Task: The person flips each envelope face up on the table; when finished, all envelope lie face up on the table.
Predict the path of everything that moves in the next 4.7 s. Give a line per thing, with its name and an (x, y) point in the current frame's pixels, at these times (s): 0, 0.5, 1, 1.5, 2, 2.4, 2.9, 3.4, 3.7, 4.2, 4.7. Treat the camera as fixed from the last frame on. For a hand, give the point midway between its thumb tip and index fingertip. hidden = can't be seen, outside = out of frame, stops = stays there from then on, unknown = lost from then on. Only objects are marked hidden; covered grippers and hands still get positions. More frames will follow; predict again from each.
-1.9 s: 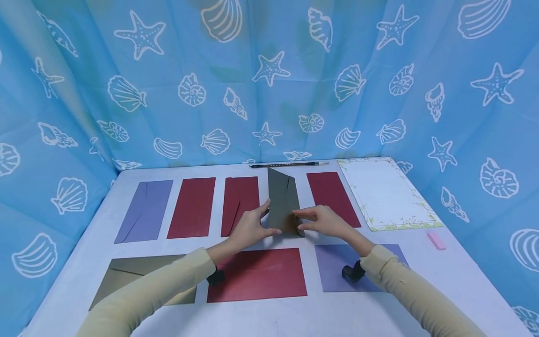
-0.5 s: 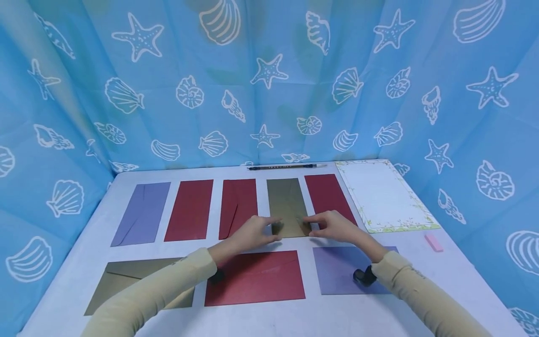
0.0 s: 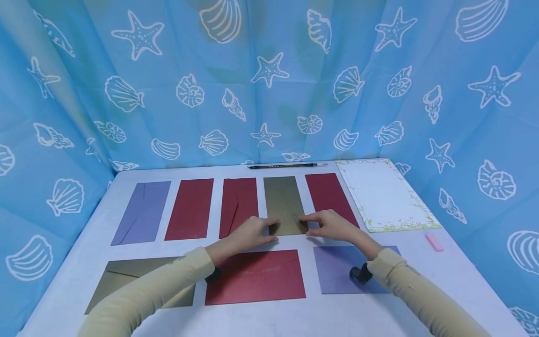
left hand: (283, 228) (282, 228) (288, 228) (308, 227) (322, 230) (328, 227) (329, 219) stops
right hand: (306, 225) (304, 225) (311, 221) (328, 222) (341, 223) (347, 224) (347, 226) (347, 228) (347, 228) (349, 227) (359, 223)

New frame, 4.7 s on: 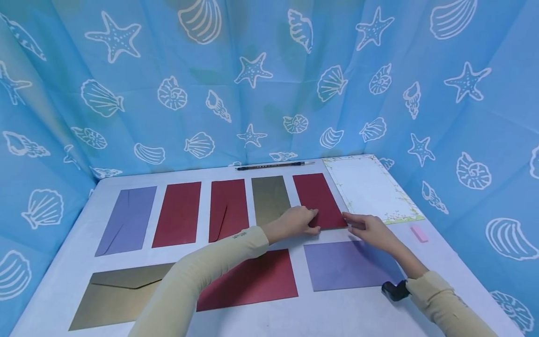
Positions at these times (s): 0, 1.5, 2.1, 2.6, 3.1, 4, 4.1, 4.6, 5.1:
dark red envelope: (318, 200) (314, 188) (309, 191) (302, 192) (302, 192) (315, 198) stops
left hand: (321, 218) (328, 207) (318, 200) (306, 203) (304, 204) (313, 212) (313, 212) (312, 213) (317, 226)
right hand: (347, 219) (331, 202) (320, 206) (314, 213) (318, 214) (334, 215) stops

